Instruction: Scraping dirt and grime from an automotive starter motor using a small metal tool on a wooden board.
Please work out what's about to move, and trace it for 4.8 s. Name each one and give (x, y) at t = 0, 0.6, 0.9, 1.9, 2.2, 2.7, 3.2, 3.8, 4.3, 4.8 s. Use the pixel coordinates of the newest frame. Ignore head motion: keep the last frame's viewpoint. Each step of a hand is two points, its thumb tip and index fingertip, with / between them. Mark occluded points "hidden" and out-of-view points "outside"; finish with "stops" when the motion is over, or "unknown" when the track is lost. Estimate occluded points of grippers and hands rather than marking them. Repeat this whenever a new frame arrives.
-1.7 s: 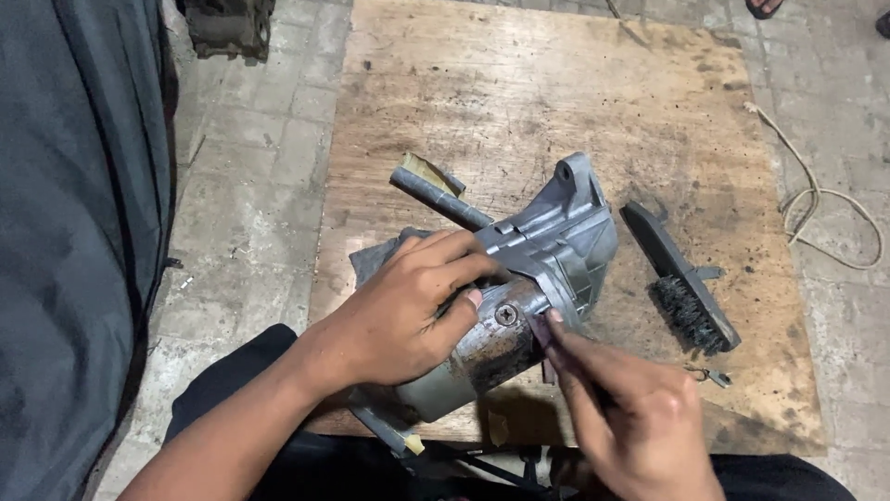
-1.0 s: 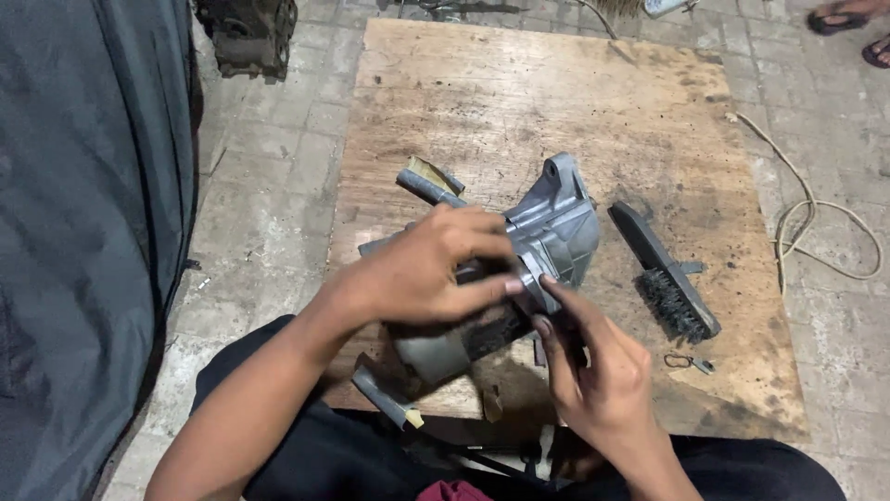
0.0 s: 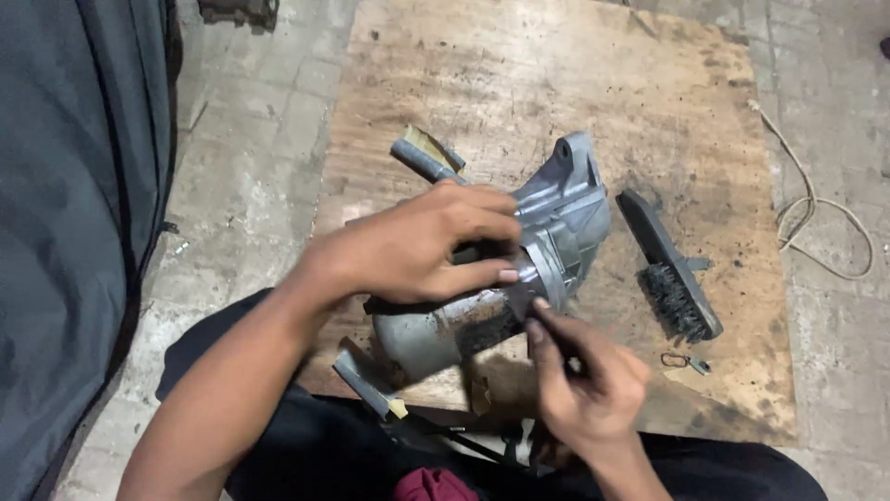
grey metal starter motor: (506, 262) (511, 258) (521, 256) (526, 261) (532, 254) (509, 259) (517, 257) (517, 258) (513, 257) (510, 253)
small flat metal scraper blade: (524, 303) (511, 312) (515, 304) (517, 316) (495, 329) (510, 309) (515, 310) (510, 318) (476, 338) (480, 334)
left hand: (514, 276)/(501, 263) (499, 286)/(481, 276) (492, 283)/(499, 263) (515, 291)/(505, 285) (497, 302)/(467, 301) (503, 285)/(483, 274) (507, 288)/(490, 275) (493, 291)/(475, 284) (466, 308)/(458, 299) (473, 310)/(464, 303)
right hand: (535, 335)/(546, 311) (530, 348)/(536, 331) (527, 346)/(535, 335) (531, 345)/(535, 319) (513, 366)/(508, 346) (526, 340)/(530, 321) (527, 339)/(534, 321) (527, 344)/(533, 320) (486, 366)/(492, 349) (497, 368)/(497, 353)

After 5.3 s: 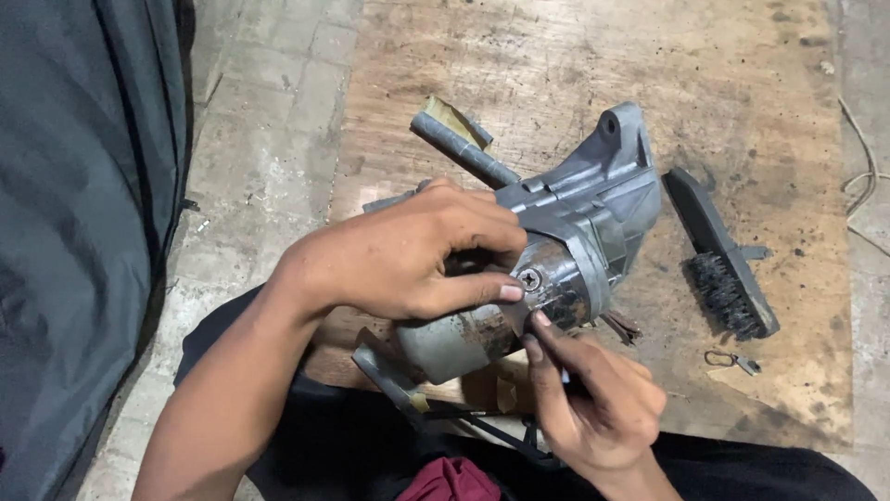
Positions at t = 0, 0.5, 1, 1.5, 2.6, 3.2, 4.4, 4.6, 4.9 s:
small flat metal scraper blade: (520, 319) (504, 330) (516, 315) (506, 324) (504, 334) (508, 326) (510, 320) (498, 331) (501, 328)
left hand: (511, 295)/(498, 279) (496, 305)/(496, 281) (499, 292)/(501, 274) (490, 300)/(492, 282) (487, 311)/(489, 290) (487, 305)/(492, 287) (484, 302)/(483, 284) (480, 307)/(478, 290) (476, 303)/(477, 289)
right hand: (535, 346)/(542, 327) (518, 361)/(521, 340) (533, 347)/(536, 327) (520, 353)/(528, 336) (517, 365)/(520, 347) (522, 359)/(527, 343) (529, 350)/(531, 336) (511, 360)/(514, 345) (517, 359)/(521, 344)

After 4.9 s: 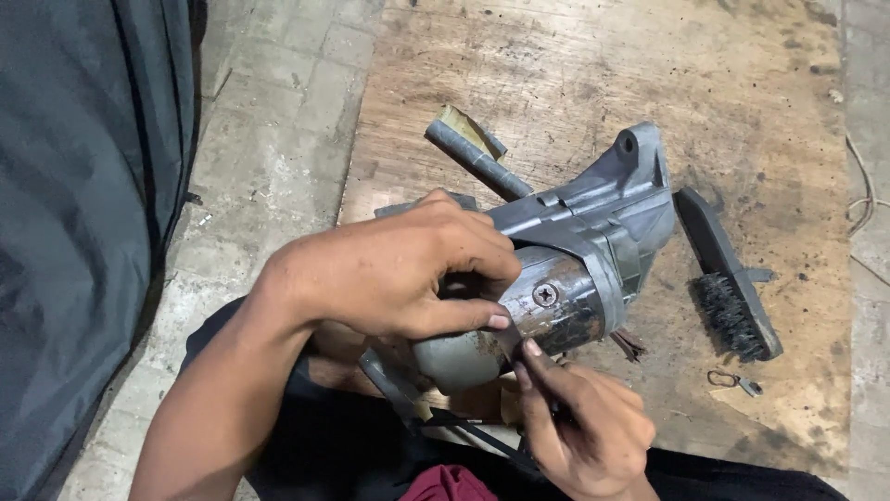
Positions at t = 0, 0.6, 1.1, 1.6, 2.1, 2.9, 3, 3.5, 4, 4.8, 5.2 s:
grey metal starter motor: (551, 263) (554, 261) (552, 263) (545, 262) (550, 255) (568, 261) (559, 258) (560, 253) (580, 264) (582, 274) (576, 269)
small flat metal scraper blade: (512, 344) (518, 341) (506, 354) (587, 330) (588, 331) (603, 320) (596, 312) (601, 305) (590, 308) (611, 299) (593, 298)
left hand: (491, 320)/(492, 305) (497, 322)/(490, 305) (494, 329)/(487, 315) (458, 193)/(449, 193) (498, 261)/(534, 196) (528, 355)/(559, 256) (518, 358)/(544, 243) (499, 379)/(512, 227) (559, 332)/(577, 245) (626, 271)/(587, 262) (611, 276)/(570, 269)
right hand: (526, 375)/(531, 361) (537, 372)/(540, 353) (509, 378)/(526, 346) (587, 365)/(617, 321) (595, 365)/(605, 330) (605, 351)/(613, 304) (605, 337)/(615, 297) (606, 335)/(618, 308) (602, 336)/(610, 298) (614, 325)/(623, 291) (601, 329)/(611, 297)

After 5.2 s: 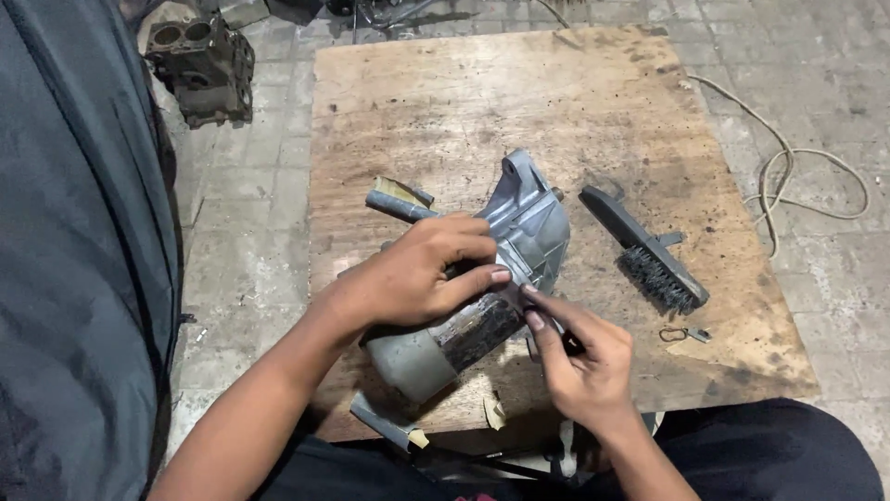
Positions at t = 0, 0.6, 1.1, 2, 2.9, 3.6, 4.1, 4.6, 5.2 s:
small flat metal scraper blade: (517, 299) (501, 313) (509, 310) (502, 329) (519, 301) (515, 317) (521, 310) (525, 307) (510, 319)
left hand: (505, 276)/(479, 280) (487, 295)/(471, 293) (492, 293)/(480, 287) (489, 312)/(468, 310) (499, 278)/(502, 267) (502, 297)/(488, 291) (512, 292)/(498, 286) (511, 291)/(498, 281) (494, 297)/(485, 292)
right hand: (533, 324)/(530, 294) (518, 343)/(513, 314) (526, 333)/(525, 305) (513, 357)/(513, 327) (533, 326)/(530, 296) (534, 342)/(531, 312) (540, 333)/(537, 302) (541, 328)/(541, 302) (526, 347)/(524, 318)

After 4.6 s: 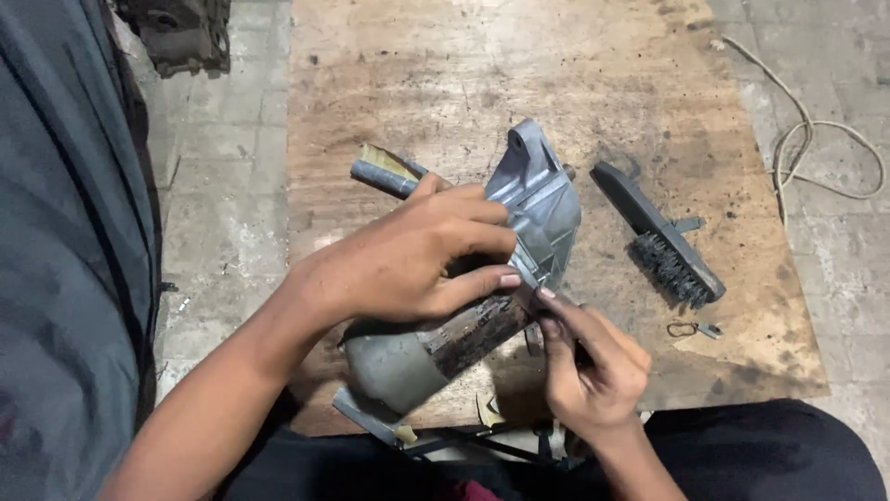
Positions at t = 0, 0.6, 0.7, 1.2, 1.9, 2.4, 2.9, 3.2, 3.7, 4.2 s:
small flat metal scraper blade: (530, 301) (512, 313) (523, 301) (519, 298) (520, 306) (516, 292) (515, 286) (516, 285) (515, 299) (501, 317)
left hand: (516, 288)/(502, 273) (497, 294)/(486, 285) (510, 284)/(485, 277) (504, 283)/(492, 268) (499, 287)/(490, 279) (493, 271)/(487, 265) (489, 264)/(479, 274) (490, 265)/(488, 272) (490, 276)/(466, 288) (475, 293)/(456, 304)
right hand: (545, 324)/(548, 297) (528, 344)/(528, 313) (542, 328)/(541, 304) (541, 330)/(540, 297) (533, 337)/(535, 307) (537, 324)/(534, 293) (538, 319)/(535, 290) (543, 317)/(538, 291) (542, 332)/(541, 301) (530, 354)/(525, 319)

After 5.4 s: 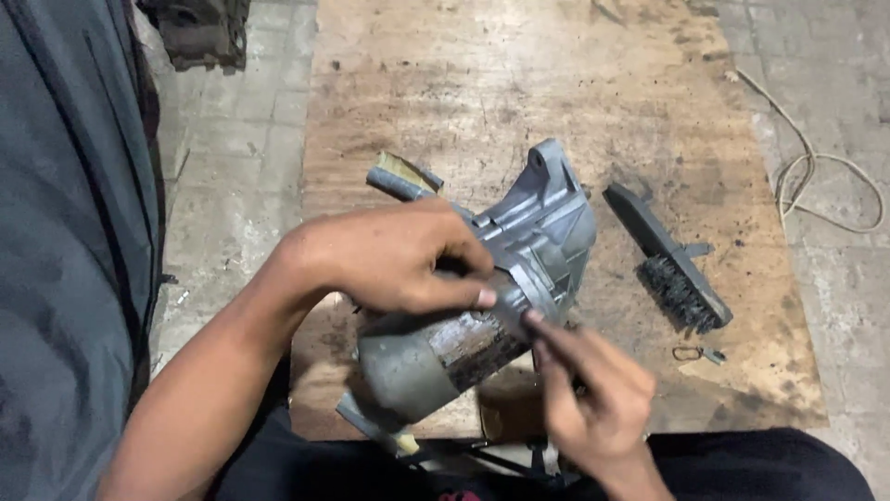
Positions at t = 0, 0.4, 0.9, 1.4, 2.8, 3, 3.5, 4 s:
small flat metal scraper blade: (512, 319) (520, 297) (520, 314) (522, 306) (514, 313) (515, 309) (515, 311) (507, 320)
left hand: (482, 299)/(458, 311) (487, 278)/(478, 285) (491, 292)/(479, 297) (496, 288)/(483, 294) (480, 297)/(468, 303) (482, 293)/(471, 300) (487, 296)/(472, 301) (476, 303)/(473, 307)
right hand: (541, 352)/(537, 322) (552, 322)/(544, 293) (542, 343)/(543, 316) (550, 338)/(544, 309) (540, 344)/(539, 317) (546, 338)/(545, 312) (549, 343)/(545, 313) (537, 353)/(534, 324)

